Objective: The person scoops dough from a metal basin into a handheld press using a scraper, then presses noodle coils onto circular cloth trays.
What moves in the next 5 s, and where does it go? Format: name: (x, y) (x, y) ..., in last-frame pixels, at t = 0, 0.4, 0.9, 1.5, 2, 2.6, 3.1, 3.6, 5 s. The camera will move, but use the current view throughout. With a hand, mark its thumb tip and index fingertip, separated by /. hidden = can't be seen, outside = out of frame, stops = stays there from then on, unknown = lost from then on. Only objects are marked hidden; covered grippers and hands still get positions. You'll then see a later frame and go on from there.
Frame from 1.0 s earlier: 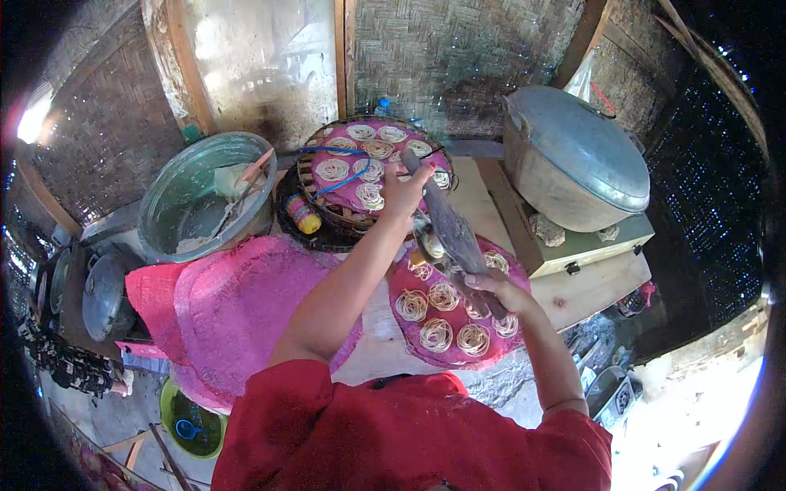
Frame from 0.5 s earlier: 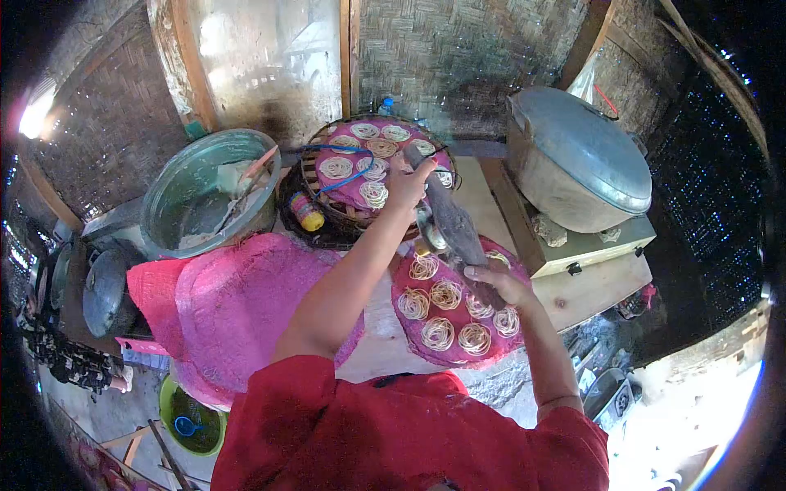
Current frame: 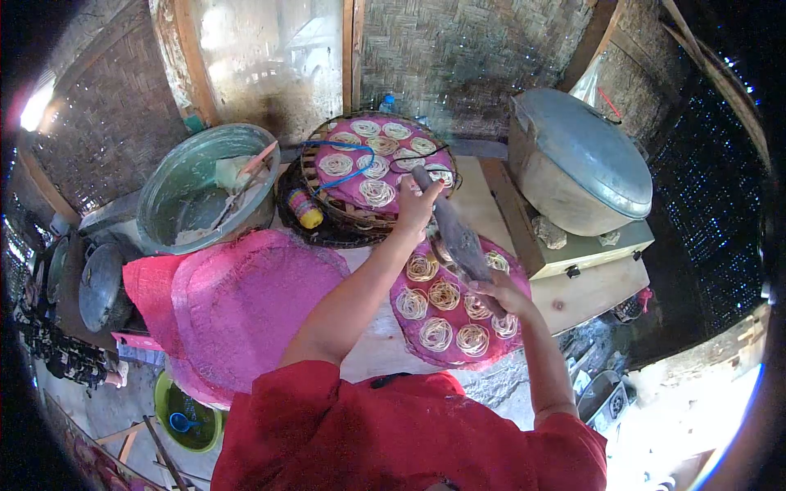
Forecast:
wooden and metal handheld noodle press: (457, 242) (443, 240) (482, 225) (486, 216) (482, 212) (484, 222) (483, 206) (282, 303) (282, 347)
left hand: (441, 183)/(428, 180) (431, 183)/(413, 178) (461, 170)/(443, 164) (467, 162)/(446, 153) (462, 161)/(444, 150) (468, 177)/(450, 169) (467, 148)/(434, 125) (321, 302)/(307, 269) (374, 353)/(368, 346)
right hand: (472, 286)/(469, 281) (458, 287)/(453, 277) (500, 264)/(494, 262) (507, 258)/(500, 255) (499, 255)/(494, 252) (497, 266)/(494, 255) (486, 284)/(493, 230) (357, 383)/(340, 355) (439, 452)/(440, 445)

